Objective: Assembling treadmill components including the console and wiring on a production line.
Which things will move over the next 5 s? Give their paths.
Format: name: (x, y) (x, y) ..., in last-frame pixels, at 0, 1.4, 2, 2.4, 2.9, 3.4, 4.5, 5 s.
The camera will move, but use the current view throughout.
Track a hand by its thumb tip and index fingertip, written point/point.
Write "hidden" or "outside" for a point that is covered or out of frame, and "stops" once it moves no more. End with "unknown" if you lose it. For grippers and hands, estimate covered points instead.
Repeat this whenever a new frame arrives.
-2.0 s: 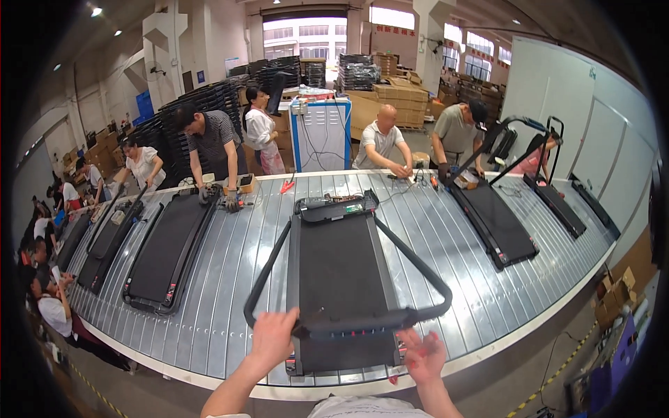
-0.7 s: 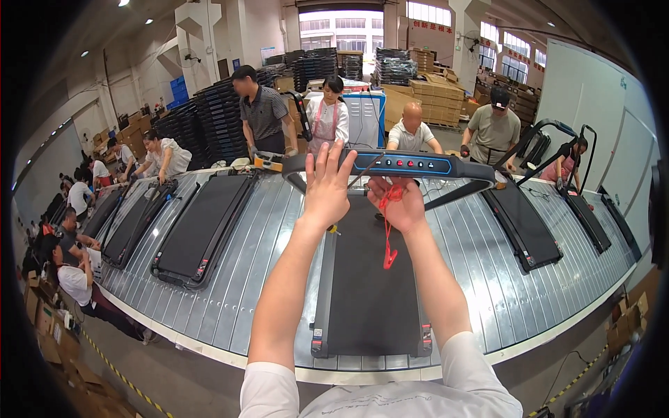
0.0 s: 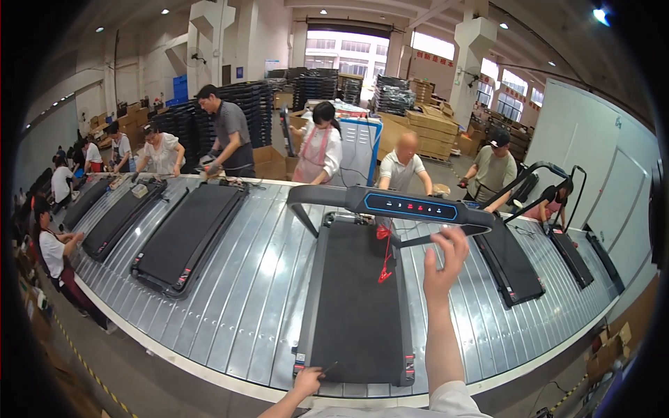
yellow and black T-handle hex wrench: (325, 372) hidden (334, 364) (345, 378) (336, 386) (324, 388) (315, 389) (309, 387)
left hand: (317, 376)/(324, 373) (330, 364)/(334, 359) (339, 364)/(336, 361) (353, 377)/(349, 374) (341, 389)/(338, 385) (327, 390)/(327, 387) (320, 389)/(316, 388) (313, 389)/(312, 385)
right hand: (426, 240)/(432, 227) (435, 126)/(449, 119) (444, 124)/(443, 117) (431, 119)/(429, 111) (434, 129)/(434, 122) (446, 129)/(445, 124) (435, 133)/(434, 129) (440, 134)/(439, 129)

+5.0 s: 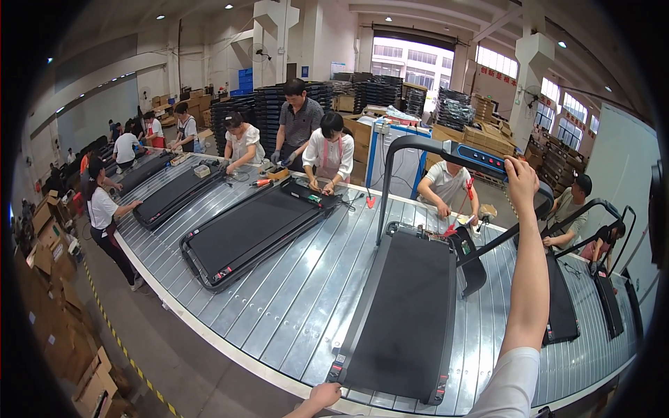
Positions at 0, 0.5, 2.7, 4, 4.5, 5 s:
yellow and black T-handle hex wrench: (336, 388) (330, 385) (342, 383) outside (560, 404) (559, 407)
left hand: (339, 391)/(339, 387) (337, 388)/(334, 384) (348, 394)/(349, 394) (510, 402)/(506, 402) (509, 415)/(502, 415) outside
right hand: (509, 163)/(508, 159) (508, 164)/(508, 159) (419, 338)/(421, 321) outside/(530, 417) (559, 409)/(561, 402) (559, 408)/(559, 406)

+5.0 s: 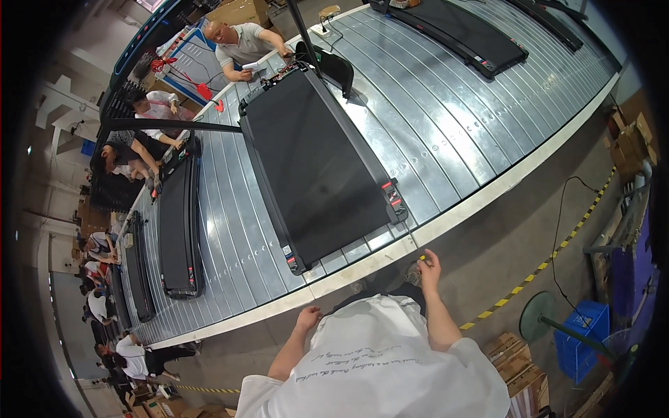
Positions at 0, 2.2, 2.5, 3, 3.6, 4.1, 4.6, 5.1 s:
yellow and black T-handle hex wrench: (421, 255) (403, 289) (403, 292) (407, 273) (420, 263) (411, 263) (403, 293) (303, 309)
left hand: (320, 313)/(319, 308) (282, 323)/(285, 317) (284, 332)/(284, 327) (282, 325)/(285, 322) (287, 328)/(286, 324) (289, 326)/(289, 322) (305, 307)/(308, 304) (293, 282)/(299, 287)
right hand: (421, 260)/(427, 251) (406, 296)/(412, 289) (396, 300)/(408, 288) (415, 274)/(415, 268) (418, 272)/(441, 262) (410, 275)/(408, 272) (399, 303)/(401, 299) (303, 318)/(309, 313)

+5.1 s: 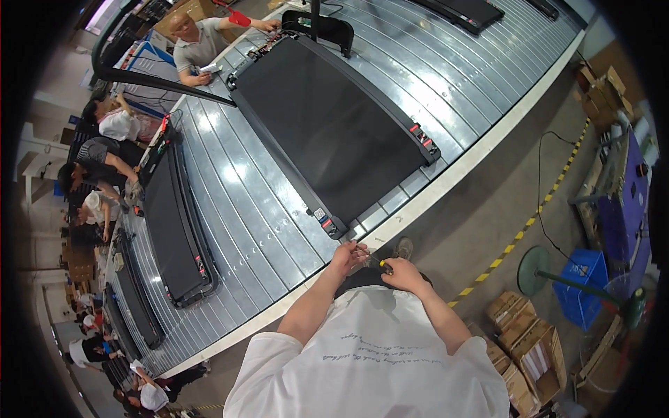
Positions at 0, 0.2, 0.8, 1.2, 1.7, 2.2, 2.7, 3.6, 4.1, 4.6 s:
yellow and black T-handle hex wrench: (382, 263) (359, 262) (366, 263) (356, 275) (358, 274) (368, 270) (368, 272) (364, 271) (366, 268) (379, 259)
left hand: (352, 240)/(360, 244) (341, 235)/(347, 241) (345, 237)/(352, 242) (349, 249)/(355, 257) (351, 248)/(357, 253) (360, 250)/(364, 255) (360, 249)/(366, 254) (362, 253)/(366, 257) (352, 251)/(355, 255) (284, 277)/(288, 277)
right hand: (386, 273)/(389, 267) (364, 273)/(364, 263) (371, 272)/(372, 266) (368, 273)/(360, 273) (372, 272)/(363, 273) (378, 274)/(372, 273) (365, 290)/(375, 279) (379, 275)/(372, 274) (369, 271)/(372, 256) (392, 260)/(383, 257)

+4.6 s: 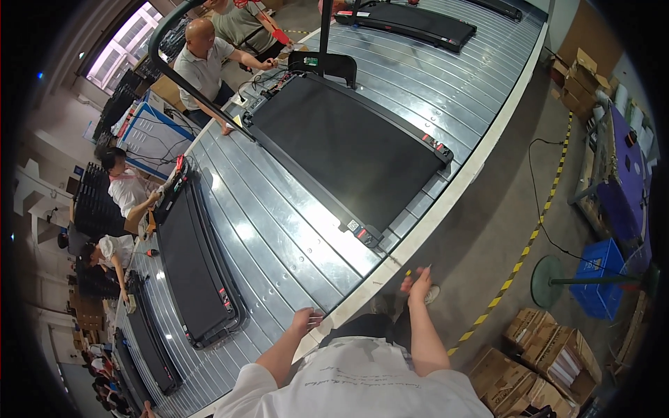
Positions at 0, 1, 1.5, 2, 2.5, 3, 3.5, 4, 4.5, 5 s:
yellow and black T-handle hex wrench: (408, 273) (469, 250) (457, 210) (461, 207) (474, 199) (463, 218) (469, 211) (416, 282) (424, 290) (427, 287)
left hand: (314, 309)/(317, 310) (334, 325)/(334, 330) (392, 285)/(388, 284) (388, 341)/(384, 337) (377, 306)/(376, 304) (363, 312)/(362, 310) (385, 260)/(383, 264) (412, 280)/(410, 273) (425, 298)/(419, 296) (436, 287)/(432, 280)
right hand: (420, 271)/(410, 271) (462, 256)/(462, 257) (461, 216)/(463, 215) (463, 214)/(465, 213) (477, 204)/(479, 203) (469, 230)/(462, 222) (472, 223)/(470, 218) (405, 250)/(401, 253) (399, 272)/(404, 273) (402, 269)/(399, 270)

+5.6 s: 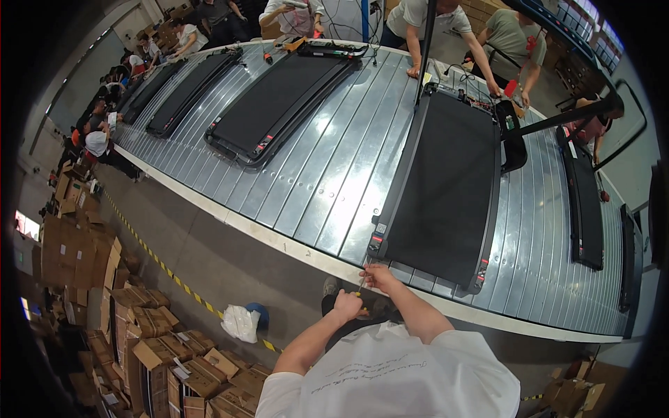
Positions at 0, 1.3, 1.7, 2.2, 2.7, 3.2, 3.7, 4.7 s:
red safety key with cord and clip: (521, 68) (521, 68) (378, 86) (260, 262) (255, 218) (235, 189) (263, 205) (265, 218)
yellow and black T-handle hex wrench: (359, 292) hidden hidden hidden hidden (191, 248) (234, 166) (272, 148)
black treadmill handlebar with console: (230, 155) (230, 155) (230, 155) (230, 155) (230, 155) (230, 155) (230, 155) (252, 152)
left hand: (368, 316)/(359, 305) (330, 303)/(319, 287) (338, 305)/(324, 295) (290, 315)/(279, 305) (259, 319)/(253, 307) (199, 252)/(198, 249) (233, 173)/(238, 165) (265, 161)/(267, 162)
right hand: (367, 269)/(364, 268) (516, 58)/(530, 56) (394, 80)/(388, 90) (265, 242)/(260, 246) (261, 210)/(259, 213) (247, 191)/(243, 191) (269, 202)/(267, 202) (273, 215)/(274, 212)

